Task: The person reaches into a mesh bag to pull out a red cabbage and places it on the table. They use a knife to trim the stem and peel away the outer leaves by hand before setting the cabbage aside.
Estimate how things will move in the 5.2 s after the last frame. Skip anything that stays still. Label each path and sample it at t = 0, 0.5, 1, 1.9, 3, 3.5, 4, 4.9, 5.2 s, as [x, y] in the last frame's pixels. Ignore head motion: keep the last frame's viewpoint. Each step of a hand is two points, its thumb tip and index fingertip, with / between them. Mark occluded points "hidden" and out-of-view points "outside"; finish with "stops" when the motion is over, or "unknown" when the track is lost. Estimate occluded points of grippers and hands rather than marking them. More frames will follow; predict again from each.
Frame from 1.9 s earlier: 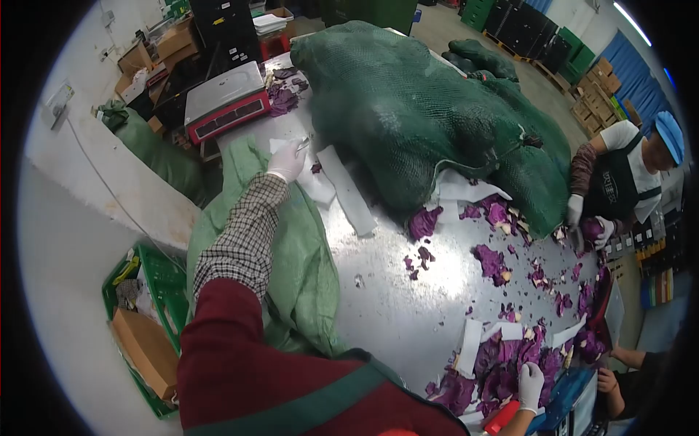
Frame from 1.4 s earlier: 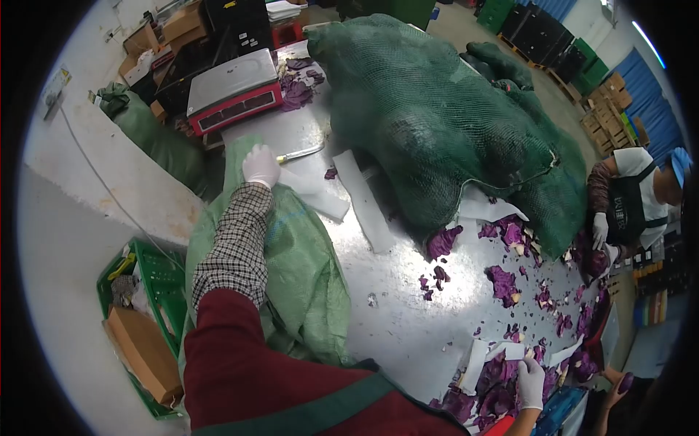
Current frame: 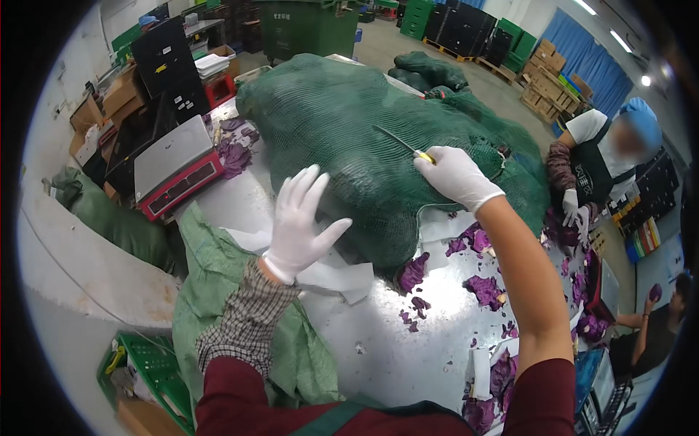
knife with yellow handle: [406, 146] [430, 171] [441, 179] [448, 223] [449, 244] [362, 172] [390, 274] [470, 358] [510, 390]
red cabbage: hidden hidden hidden hidden [334, 213] [321, 209] [388, 233] [438, 342] [469, 394]
left hand: [341, 221]/[322, 176] [371, 162]/[359, 143] [381, 157]/[376, 158] [395, 214]/[384, 205] [313, 258]/[307, 247] [316, 228]/[280, 213] [303, 234]/[352, 210] [442, 333]/[439, 302] [470, 395]/[470, 365]
right hand: [419, 161]/[425, 166] [445, 186]/[454, 194] [454, 193]/[464, 201] [456, 247]/[451, 256] [446, 276]/[441, 286] [352, 181]/[349, 187] [389, 297]/[401, 286] [460, 355]/[450, 357] [496, 397]/[490, 392]

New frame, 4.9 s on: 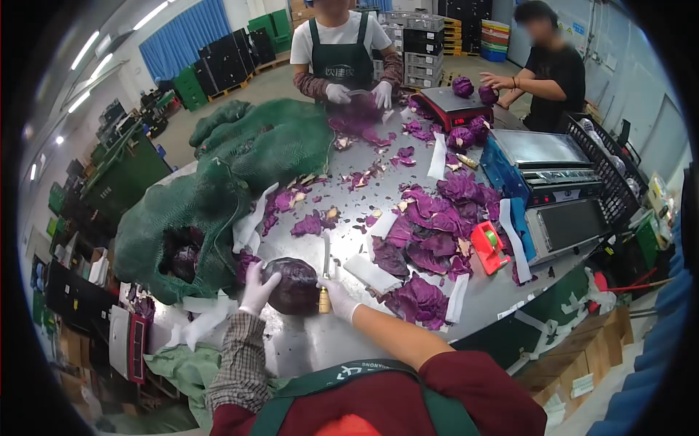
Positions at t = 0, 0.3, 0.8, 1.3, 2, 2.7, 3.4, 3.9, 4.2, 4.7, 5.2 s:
knife with yellow handle: [325, 272] [358, 263] [393, 293] [376, 294] [384, 281] [385, 299] [366, 271] [353, 251] [352, 237] [366, 299] [389, 280]
red cabbage: [292, 286] [334, 296] [358, 300] [357, 294] [363, 284] [357, 304] [341, 325] [340, 324] [340, 323] [340, 324] [359, 298]
white foam strip: [371, 274] [371, 274] [371, 274] [371, 274] [371, 274] [371, 274] [371, 274] [371, 274] [356, 261] [356, 217] [356, 217]
left hand: [277, 280]/[262, 265] [325, 297]/[310, 279] [366, 319]/[330, 278] [365, 311]/[329, 273] [371, 289]/[342, 259] [360, 313]/[336, 280] [348, 344]/[311, 306] [350, 341]/[310, 306] [350, 342]/[311, 307] [349, 341]/[311, 307] [367, 311]/[330, 277]
right hand: [316, 278]/[316, 286] [354, 279]/[351, 279] [403, 309]/[404, 302] [391, 308]/[397, 301] [390, 285]/[395, 285] [384, 309]/[391, 300] [382, 272]/[384, 266] [369, 275]/[374, 257] [363, 247]/[370, 239] [363, 307]/[363, 313] [385, 296]/[390, 293]

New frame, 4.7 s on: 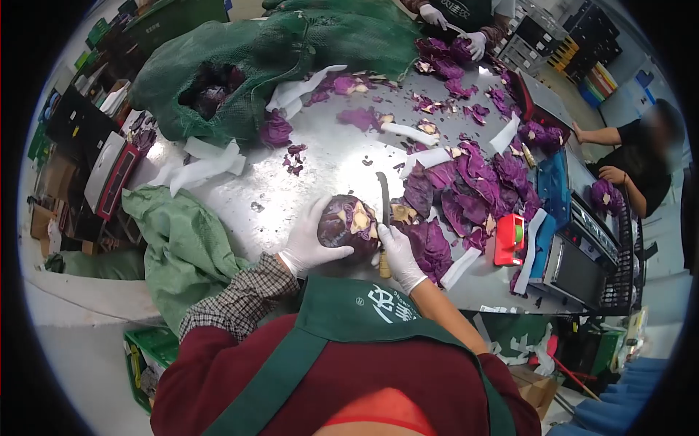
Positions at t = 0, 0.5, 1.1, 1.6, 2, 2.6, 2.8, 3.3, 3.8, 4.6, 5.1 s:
knife with yellow handle: [386, 218] [418, 211] [410, 225] [414, 217] [414, 224] [417, 217] [415, 226] [449, 181] [399, 206] [406, 220] [429, 218]
red cabbage: [348, 229] [380, 213] [397, 213] [399, 211] [402, 210] [399, 213] [371, 216] [367, 219] [357, 226] [368, 214] [374, 186]
cabbage stem slice: hidden hidden hidden hidden hidden hidden [399, 197] [402, 175] [381, 164] [381, 164] hidden
left hand: [349, 252]/[329, 196] [383, 230]/[363, 176] [398, 224]/[390, 173] [403, 220]/[395, 170] [405, 214]/[398, 169] [400, 222]/[394, 175] [366, 234]/[361, 180] [357, 240]/[352, 183] [345, 254]/[339, 196] [363, 231]/[351, 182] [375, 174]/[365, 158]
right hand: [380, 224]/[374, 231] [408, 225]/[410, 225] [414, 246]/[420, 247] [415, 239]/[421, 239] [420, 242]/[423, 241] [420, 232]/[422, 229] [408, 234]/[408, 235] [429, 182]/[428, 187] [388, 229]/[390, 223] [402, 213]/[395, 217] [426, 233]/[431, 213]

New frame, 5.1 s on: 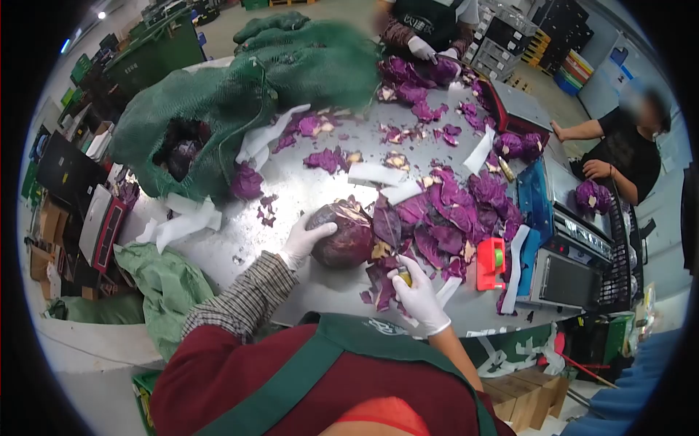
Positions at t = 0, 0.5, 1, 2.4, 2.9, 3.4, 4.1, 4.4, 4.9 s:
knife with yellow handle: [399, 262] [450, 205] [478, 237] [282, 208] [190, 125] [213, 136] [231, 152] [291, 174] [385, 277]
red cabbage: [342, 235] [403, 185] [450, 146] [460, 143] stops
red cabbage: hidden hidden hidden [195, 157] [205, 162] [207, 160] [203, 171] [256, 201] [342, 265]
left hand: [338, 227]/[330, 208] [407, 190]/[386, 160] [458, 141]/[437, 122] [181, 168]/[179, 177] [184, 159]/[192, 175] [193, 147]/[200, 165] [191, 169]/[182, 158] [244, 220]/[226, 179] [348, 282]/[338, 229]
right hand: [396, 277]/[400, 256] [455, 226]/[459, 208] [470, 237]/[475, 224] [274, 226]/[276, 225] [189, 135]/[196, 139] [213, 148]/[219, 153] [226, 171]/[225, 168] [281, 201]/[279, 202] [373, 287]/[376, 287]

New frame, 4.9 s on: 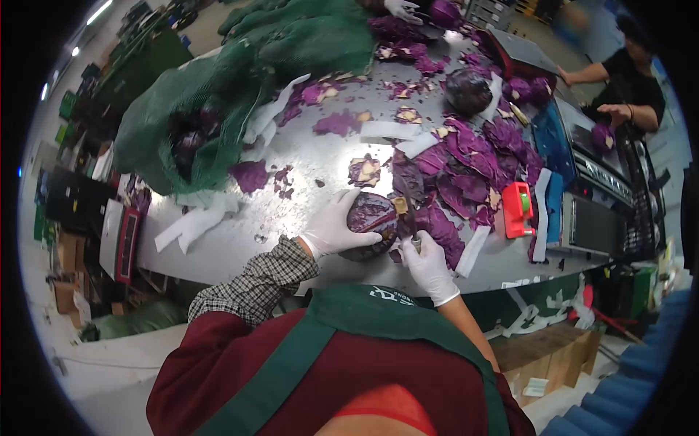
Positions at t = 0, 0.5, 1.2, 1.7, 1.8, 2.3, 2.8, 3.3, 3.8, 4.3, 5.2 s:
knife with yellow handle: [413, 231] [404, 244] [406, 213] [377, 222] [382, 222] [397, 220] [406, 220] [393, 214] [379, 209] [451, 210] [394, 210]
red cabbage: [367, 225] [376, 221] [381, 214] [349, 232] [345, 238] [362, 237] [367, 242] [354, 245] [367, 239] [322, 238] [354, 232]
cabbage stem slice: hidden hidden hidden [399, 205] [385, 198] [385, 226] stops
left hand: [375, 240]/[357, 187] [383, 232]/[363, 183] [390, 210]/[371, 177] [343, 257]/[320, 211] [338, 266]/[314, 219] [363, 273]/[329, 212] [373, 265]/[349, 217] [358, 271]/[333, 221] [379, 261]/[351, 217] [313, 259]/[294, 218] [358, 251]/[329, 205]
right hand: [402, 243]/[405, 243] [402, 255]/[411, 248] [407, 234]/[412, 226] [384, 244]/[382, 212] [382, 246]/[377, 225] [390, 246]/[389, 234] [390, 217]/[393, 221] [402, 235]/[408, 222] [389, 241]/[393, 221] [443, 216]/[439, 216] [382, 225]/[393, 206]

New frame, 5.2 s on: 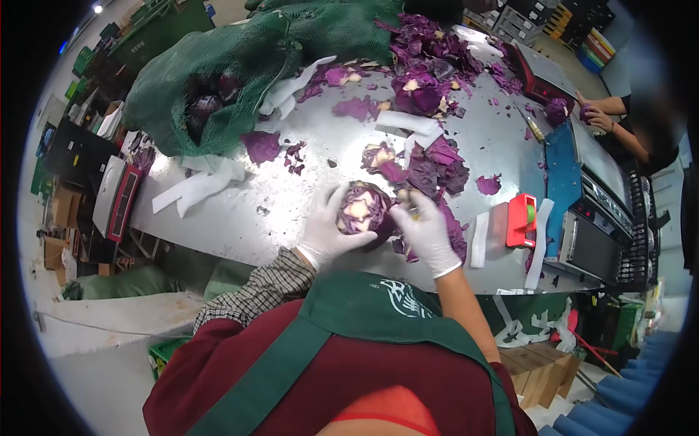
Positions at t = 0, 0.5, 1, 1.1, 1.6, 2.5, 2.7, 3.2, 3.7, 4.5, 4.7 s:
knife with yellow handle: [408, 198] [402, 197] [422, 227] [433, 224] [407, 207] [427, 199] [475, 195] [383, 195] [432, 192] [404, 189] [410, 175]
red cabbage: [364, 215] [370, 218] [353, 207] [345, 203] [371, 227] [369, 222] [337, 214] [366, 211] [354, 207] [383, 204] [386, 202]
left hand: [366, 235]/[343, 184] [377, 247]/[356, 190] [351, 213]/[334, 176] [335, 201]/[325, 173] [368, 248]/[368, 189] [369, 247]/[349, 189] [338, 234]/[309, 183] [369, 241]/[353, 173] [344, 228]/[337, 167] [390, 225]/[365, 169] [390, 225]/[365, 171]
right hand: [395, 211]/[407, 195] [390, 225]/[397, 218] [404, 244]/[406, 236] [418, 246]/[421, 239] [394, 221]/[399, 209] [429, 201]/[426, 206] [467, 201]/[472, 196] [383, 223]/[390, 206] [428, 212]/[435, 199] [405, 206]/[409, 191] [413, 190]/[411, 190]

